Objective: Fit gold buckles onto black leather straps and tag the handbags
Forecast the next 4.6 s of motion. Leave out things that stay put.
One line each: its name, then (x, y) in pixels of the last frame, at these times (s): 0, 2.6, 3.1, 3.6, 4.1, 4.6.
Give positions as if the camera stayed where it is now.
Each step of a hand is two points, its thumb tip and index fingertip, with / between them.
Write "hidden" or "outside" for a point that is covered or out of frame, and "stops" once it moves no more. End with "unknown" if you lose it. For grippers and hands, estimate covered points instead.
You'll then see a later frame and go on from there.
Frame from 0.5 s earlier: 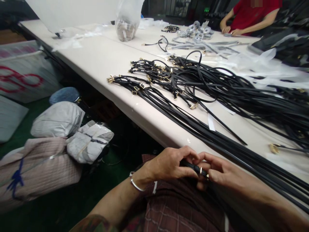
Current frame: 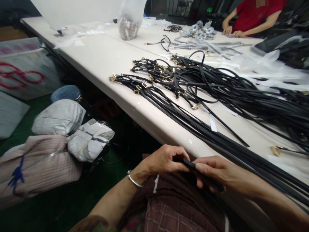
black leather strap with gold buckle: (194, 168) (175, 133) (168, 118) hidden hidden hidden
short black strap with gold buckle: hidden hidden (175, 89) (175, 91) (187, 95) (201, 141)
left hand: (188, 170)/(187, 163) (118, 88)/(119, 89) (133, 81)/(139, 76) (178, 92)/(173, 94) (192, 85)/(189, 93) (207, 147)/(212, 141)

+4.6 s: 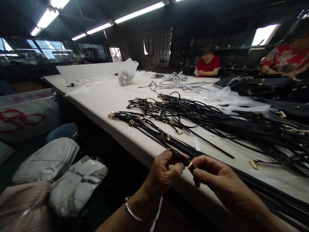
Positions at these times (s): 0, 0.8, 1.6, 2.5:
short black strap with gold buckle: (182, 161) (181, 190) (187, 180) (180, 168)
left hand: (183, 163)/(187, 158) (180, 184)/(181, 193) (190, 183)/(192, 183) (182, 162)/(181, 172)
right hand: (192, 170)/(191, 168) (189, 202)/(178, 189) (192, 178)/(189, 174) (207, 141)/(207, 140)

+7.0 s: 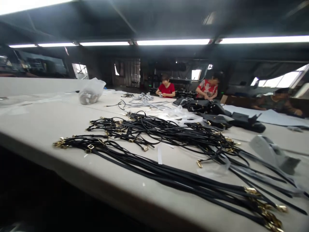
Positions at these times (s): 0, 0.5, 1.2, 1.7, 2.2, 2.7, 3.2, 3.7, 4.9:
short black strap with gold buckle: hidden hidden (142, 205) (134, 203) (154, 214) (157, 211) (158, 219) (157, 221) (153, 208)
long plain black leather strap: hidden hidden (170, 218) (182, 215) (162, 214) (167, 197) (165, 198) (166, 207) (160, 212)

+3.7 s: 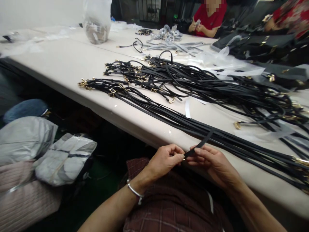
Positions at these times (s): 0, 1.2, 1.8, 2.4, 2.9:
short black strap with gold buckle: (181, 157) (180, 150) (172, 150) (162, 151) (163, 150)
long plain black leather strap: (193, 151) (187, 154) (183, 155) (175, 152) (175, 153)
left hand: (184, 156)/(184, 157) (190, 154)/(184, 147) (184, 157)/(184, 150) (174, 155)/(172, 148) (172, 157)/(170, 146)
right hand: (193, 149)/(190, 149) (186, 151)/(184, 151) (178, 131)/(171, 130) (173, 147)/(184, 156) (173, 150)/(183, 159)

